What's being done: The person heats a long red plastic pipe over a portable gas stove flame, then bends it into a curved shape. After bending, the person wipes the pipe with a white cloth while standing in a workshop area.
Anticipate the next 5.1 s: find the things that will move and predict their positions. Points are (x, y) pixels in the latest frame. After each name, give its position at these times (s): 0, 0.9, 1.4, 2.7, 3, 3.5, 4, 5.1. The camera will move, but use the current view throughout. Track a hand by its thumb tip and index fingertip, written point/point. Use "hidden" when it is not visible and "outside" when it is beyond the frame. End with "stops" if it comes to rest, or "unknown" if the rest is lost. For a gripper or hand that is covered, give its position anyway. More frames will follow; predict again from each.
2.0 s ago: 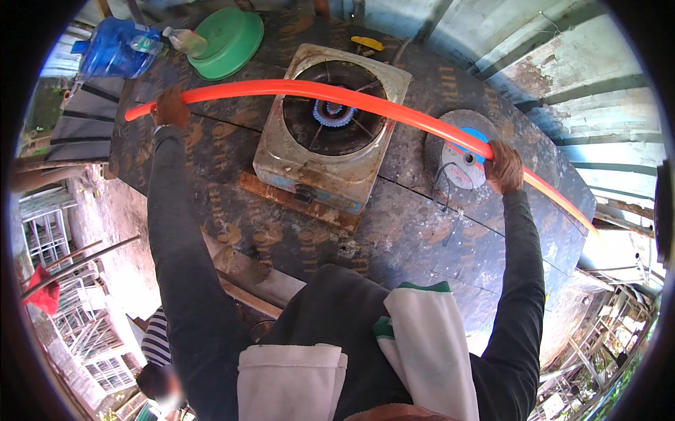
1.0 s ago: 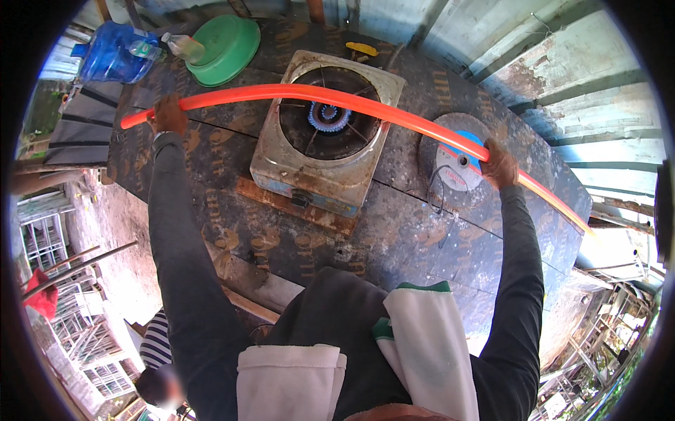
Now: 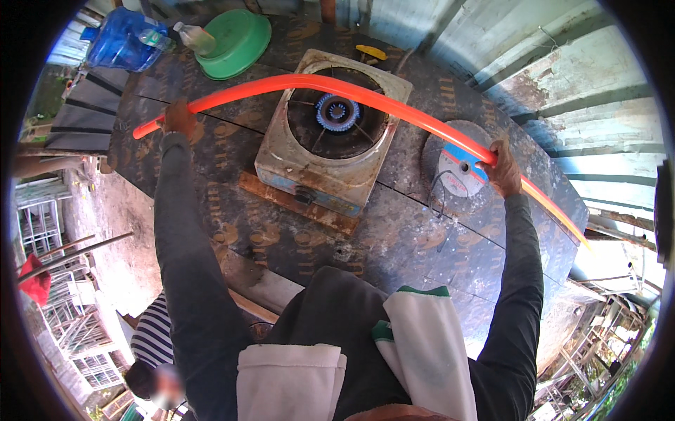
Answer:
long red plastic pipe: (380, 102) (379, 106) (379, 112) (380, 108) (380, 107) (408, 120) (403, 119) (386, 116)
left hand: (190, 112)/(187, 103) (176, 127)/(175, 116) (180, 120)/(179, 110) (178, 124)/(175, 116) (187, 128)/(182, 116) (203, 115)/(196, 106) (188, 121)/(184, 108) (176, 124)/(175, 113)
right hand: (480, 164)/(490, 149) (467, 156)/(477, 148) (471, 168)/(480, 152) (468, 162)/(483, 155) (479, 164)/(490, 157) (495, 178)/(507, 170) (481, 169)/(493, 165) (467, 166)/(474, 153)

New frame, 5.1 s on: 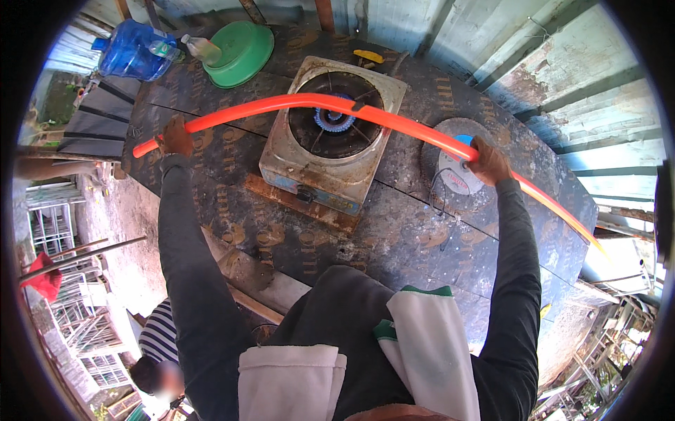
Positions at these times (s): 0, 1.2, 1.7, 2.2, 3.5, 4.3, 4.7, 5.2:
long red plastic pipe: (382, 117) (369, 121) (366, 112) (377, 108) (373, 103) (396, 113) (387, 106) (379, 99)
left hand: (184, 132)/(183, 121) (182, 131)/(178, 121) (178, 111)/(177, 102) (182, 120)/(176, 111) (179, 154)/(175, 150) (199, 122)/(195, 106) (195, 121)/(191, 106) (196, 126)/(190, 114)
right hand: (467, 163)/(473, 150) (468, 159)/(478, 160) (472, 172)/(478, 151) (465, 158)/(471, 145) (468, 157)/(480, 149) (490, 172)/(499, 155) (486, 163)/(494, 150) (478, 151)/(488, 144)

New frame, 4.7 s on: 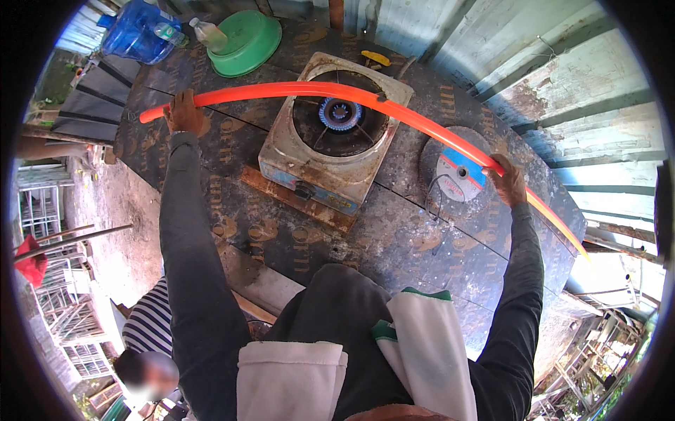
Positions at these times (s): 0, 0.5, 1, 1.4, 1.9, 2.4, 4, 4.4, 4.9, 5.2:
long red plastic pipe: (392, 108) (385, 100) (380, 97) (379, 91) (388, 81) (397, 95) (386, 80) (398, 95) (410, 125) (427, 158)
left hand: (195, 107)/(192, 91) (195, 112)/(190, 99) (186, 115)/(184, 104) (187, 110)/(186, 98) (202, 101)/(200, 86) (219, 97)/(216, 83) (308, 195)/(295, 186) (246, 115)/(230, 95) (229, 92)/(225, 76) (234, 86)/(231, 70)
right hand: (483, 172)/(492, 160) (477, 159)/(487, 153) (475, 156)/(486, 154) (474, 159)/(486, 146) (482, 150)/(490, 135) (481, 148)/(487, 143) (468, 139)/(473, 124) (471, 150)/(477, 137) (471, 175)/(480, 159) (531, 219)/(533, 214)

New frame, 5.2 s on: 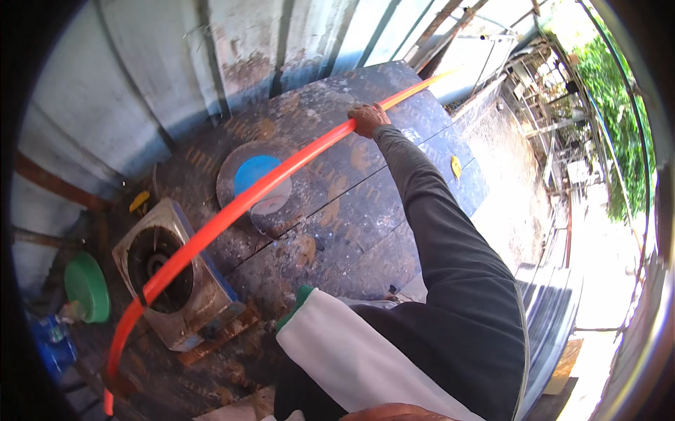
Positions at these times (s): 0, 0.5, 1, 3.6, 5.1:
long red plastic pipe: (234, 209) (264, 154) (377, 149) (550, 152) (569, 167)
left hand: (116, 319)/(103, 313) (121, 286)/(108, 277) (135, 242)/(121, 231) (527, 118)/(527, 116) (556, 144)/(557, 143)
right hand: (352, 126)/(349, 121) (376, 121)/(375, 117) (493, 144)/(488, 135) (568, 197)/(568, 197) (573, 205)/(573, 204)

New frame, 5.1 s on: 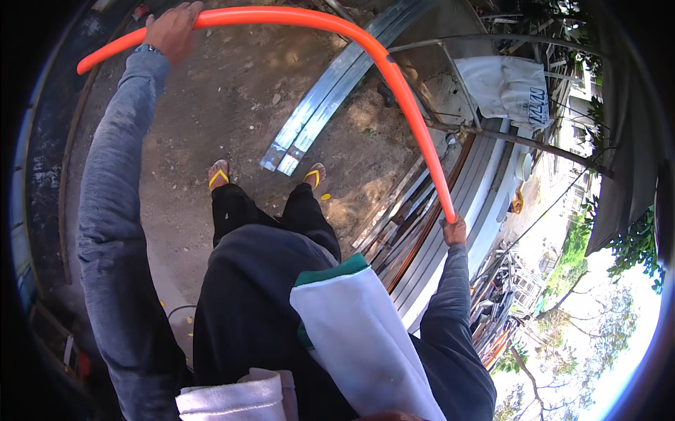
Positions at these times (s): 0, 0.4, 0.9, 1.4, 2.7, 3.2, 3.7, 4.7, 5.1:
long red plastic pipe: (388, 68) (440, 107) (456, 100) (415, 114) (417, 87) (398, 102) (386, 113) (425, 89) (427, 97)
white cloth with blue lettering: (504, 89) (504, 89) (504, 89) (504, 89) (504, 89) (504, 89) (515, 83) (409, 154) (367, 138)
left hand: (180, 31)/(195, 6) (275, 32)/(279, 17) (323, 10)/outside unknown
right hand: (435, 219)/(439, 214) (459, 234)/(463, 229) (470, 215)/(470, 212) (471, 175)/(467, 173) (486, 157)/(484, 150) (494, 135)/(502, 123) (531, 103)/(537, 104) (448, 168)/(445, 138) (395, 146)/(392, 134)

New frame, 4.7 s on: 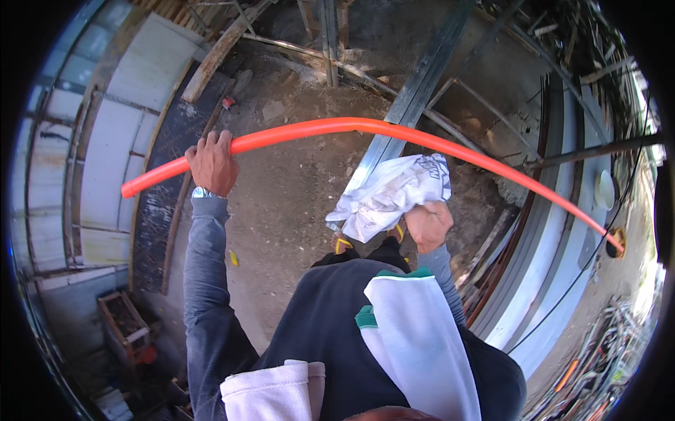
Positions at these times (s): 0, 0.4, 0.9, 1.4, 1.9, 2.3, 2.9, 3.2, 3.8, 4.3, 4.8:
long red plastic pipe: (395, 131) (418, 138) (420, 134) (418, 141) (416, 147) (418, 142) (408, 139) (421, 148) (405, 144) stops
white cloth with blue lettering: (388, 193) (376, 187) (376, 119) (371, 135) (375, 139) (370, 134) (367, 161) (374, 150) (350, 159) (361, 158) (364, 159)
left hand: (223, 150)/(226, 141) (220, 153)/(222, 143) (220, 177)/(222, 165) (222, 179)/(225, 166) (239, 213)/(238, 197) (251, 216)/(242, 204) (270, 231)/(255, 227) (271, 235)/(257, 230) (267, 235)/(253, 229) (280, 243)/(265, 241) (290, 255)/(276, 254)
right hand: (429, 198)/(422, 170) (376, 188)/(374, 179) (349, 99)/(342, 108) (349, 127)/(352, 125) (363, 124)/(359, 126) (357, 122)/(358, 123) (393, 144)/(376, 131) (376, 138)/(374, 132) (358, 144)/(361, 137) (359, 149)/(361, 143) (356, 154)/(358, 148)

